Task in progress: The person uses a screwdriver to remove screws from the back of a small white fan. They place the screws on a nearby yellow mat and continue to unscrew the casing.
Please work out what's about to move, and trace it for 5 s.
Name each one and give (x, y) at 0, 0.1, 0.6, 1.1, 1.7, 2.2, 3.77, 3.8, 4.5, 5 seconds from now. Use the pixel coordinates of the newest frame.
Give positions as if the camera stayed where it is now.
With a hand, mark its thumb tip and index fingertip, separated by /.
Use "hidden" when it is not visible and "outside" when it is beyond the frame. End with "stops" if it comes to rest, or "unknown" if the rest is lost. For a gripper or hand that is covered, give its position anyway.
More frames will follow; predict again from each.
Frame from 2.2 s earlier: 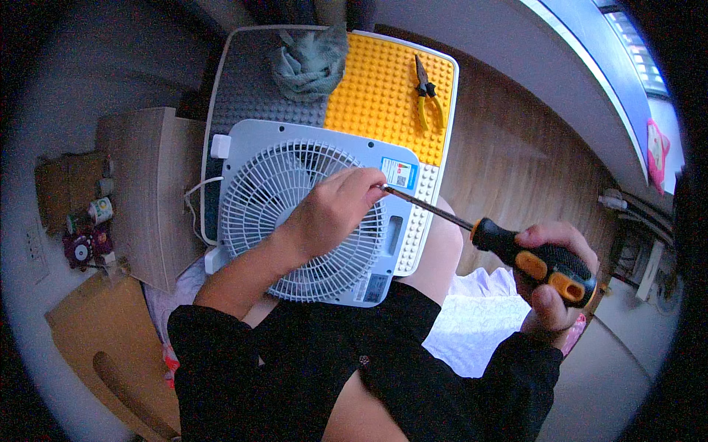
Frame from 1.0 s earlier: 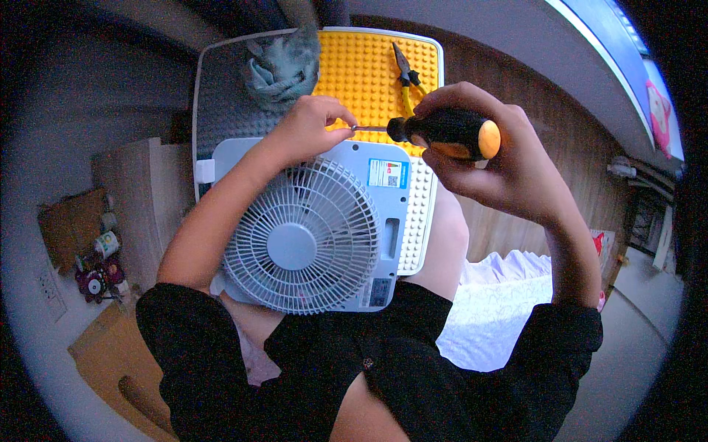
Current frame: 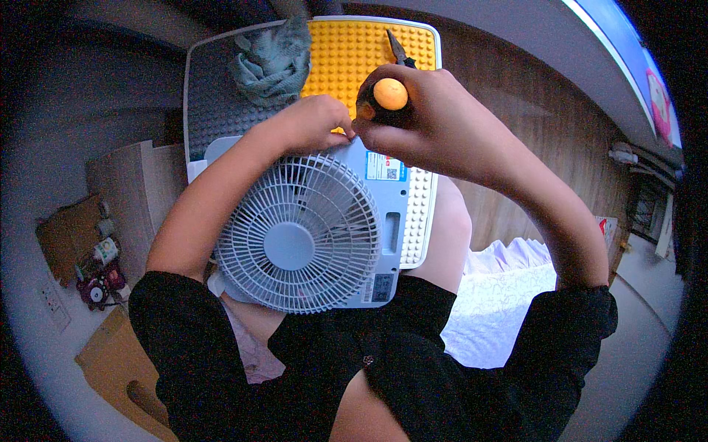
black and orange screwdriver: (383, 102) (380, 101) (364, 96) (357, 106) (361, 112) (367, 110) (362, 134) (359, 137) (365, 128) (350, 142)
left hand: (346, 140)/(351, 133) (347, 140)/(352, 132) (343, 139)/(343, 127) (358, 140)/(357, 127) (374, 140)/(365, 111) (371, 141)/(358, 116) (341, 144)/(321, 135) stops
right hand: (370, 133)/(375, 107) (368, 132)/(375, 107) (349, 128)/(364, 101) (374, 122)/(368, 86) (366, 127)/(348, 95) (378, 127)/(366, 100) (391, 138)/(362, 110) (384, 131)/(362, 108) (384, 153)/(364, 131) (376, 148)/(352, 118)

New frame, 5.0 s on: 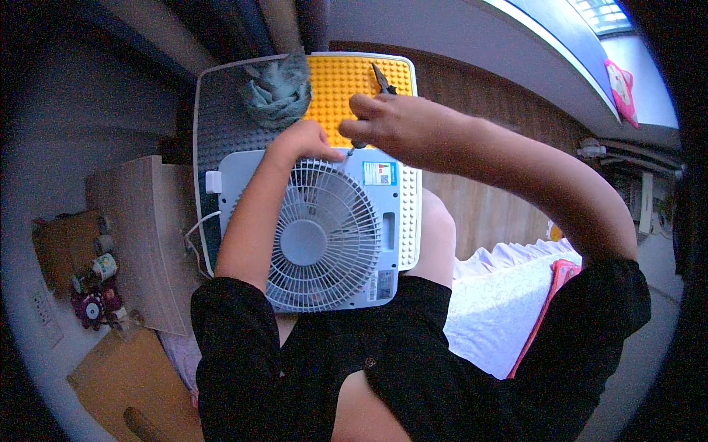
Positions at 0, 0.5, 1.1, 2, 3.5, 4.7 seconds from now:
black and orange screwdriver: (358, 143) (364, 144) (366, 142) (366, 134) (491, 352) (490, 351)
left hand: (341, 159)/(323, 151) (340, 160)/(321, 153) (339, 160)/(321, 152) (317, 112)/(316, 112) (402, 332)/(410, 327) (401, 325)/(404, 317)
right hand: (378, 146)/(360, 124) (379, 150)/(378, 128) (379, 145)/(392, 135) (388, 136)/(385, 118) (499, 366)/(508, 346) (501, 364)/(511, 346)

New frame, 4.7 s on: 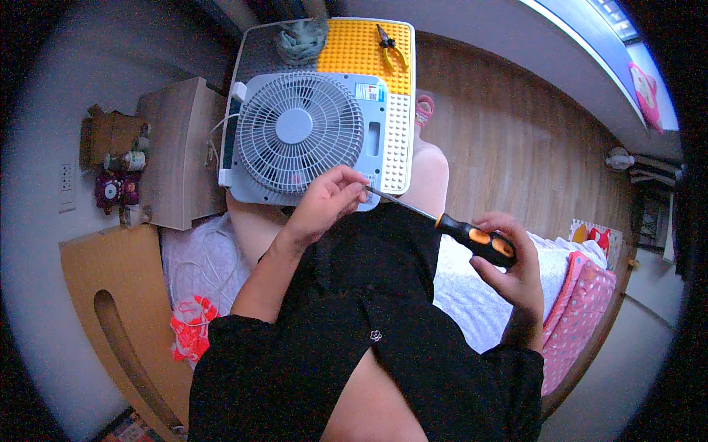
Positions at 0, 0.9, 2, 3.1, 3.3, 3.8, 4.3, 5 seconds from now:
black and orange screwdriver: (460, 231) (434, 55) (402, 71) (388, 87) (393, 86) (395, 89) (392, 93) (389, 93)
small metal screw: (367, 187) (396, 102) hidden hidden hidden hidden hidden hidden
left hand: (361, 187)/(366, 183) (390, 107)/(392, 104) (382, 112)/(388, 110) (371, 108)/(374, 105) (383, 135)/(384, 133) (390, 157)/(388, 150) stops
right hand: (477, 257)/(486, 227) (429, 64)/(432, 41) (397, 80)/(400, 60) (392, 86)/(401, 70) (397, 85)/(402, 70) (395, 89)/(398, 70) (394, 95)/(402, 80) (391, 92)/(398, 78)

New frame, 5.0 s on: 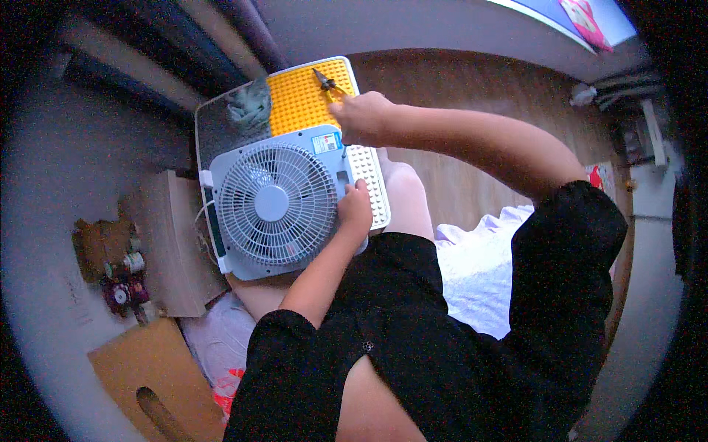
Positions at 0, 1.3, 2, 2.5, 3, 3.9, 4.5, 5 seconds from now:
black and orange screwdriver: (345, 144) hidden (348, 145) (349, 144) (353, 141) (404, 170) (440, 194) (445, 237)
left hand: (361, 194)/(360, 189) (356, 196)/(354, 191) (362, 197)/(361, 192) (365, 195)/(362, 191) (364, 194)/(363, 191) (363, 195)/(360, 190) (363, 236)/(363, 224) (366, 258)/(372, 254)
right hand: (346, 142)/(349, 125) (344, 144)/(330, 133) (345, 146)/(350, 128) (355, 143)/(353, 129) (353, 145)/(349, 129) (350, 148)/(351, 146) (456, 204)/(448, 190) (457, 245)/(452, 236)

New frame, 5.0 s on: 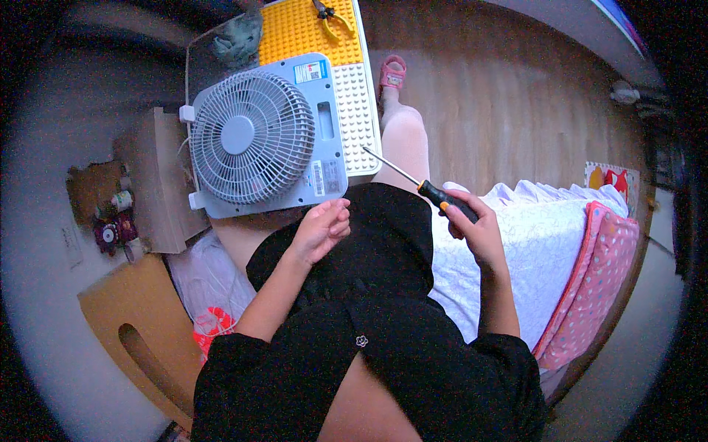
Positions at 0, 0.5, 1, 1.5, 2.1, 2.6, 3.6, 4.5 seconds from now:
black and orange screwdriver: (434, 194) (435, 235) (432, 235) (417, 234) (410, 203) (394, 177) (357, 154) (344, 150)
small metal screw: hidden (350, 207) (351, 207) (342, 199) (345, 171) (351, 159) hidden hidden
left hand: (339, 205)/(348, 202) (343, 207)/(351, 203) (345, 208)/(353, 203) (337, 201)/(343, 195) (337, 173)/(345, 172) (349, 162)/(356, 157) (344, 191)/(337, 168) (345, 190)/(339, 168)
right hand: (447, 207)/(444, 195) (452, 250)/(451, 231) (448, 251)/(447, 228) (432, 248)/(430, 234) (423, 226)/(429, 196) (408, 195)/(408, 165) (367, 170)/(364, 139) (352, 165)/(349, 139)

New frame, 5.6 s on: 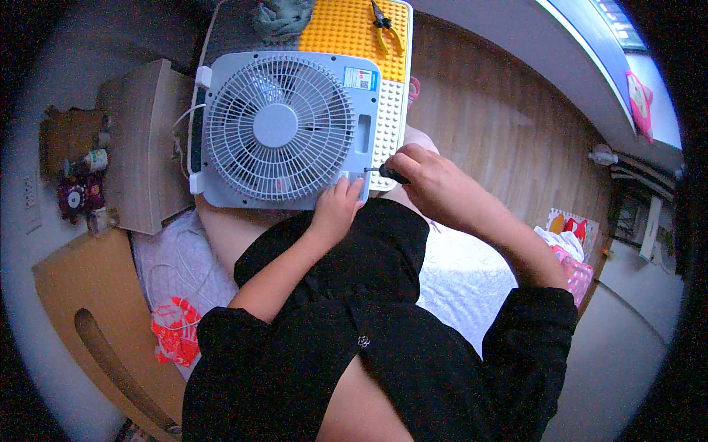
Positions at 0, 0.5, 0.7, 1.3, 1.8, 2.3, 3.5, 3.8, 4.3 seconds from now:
left hand: (360, 203)/(361, 181) (359, 203)/(360, 180) (363, 189)/(361, 169) (362, 180)/(359, 167) (362, 180)/(360, 160) (366, 203)/(371, 196) stops
right hand: (405, 186)/(401, 169) (393, 191)/(397, 167) (387, 175)/(391, 151) (377, 173)/(375, 150) (387, 162)/(400, 144) (396, 171)/(390, 145) (390, 178)/(393, 155) (392, 177)/(401, 166) (398, 191)/(393, 163)

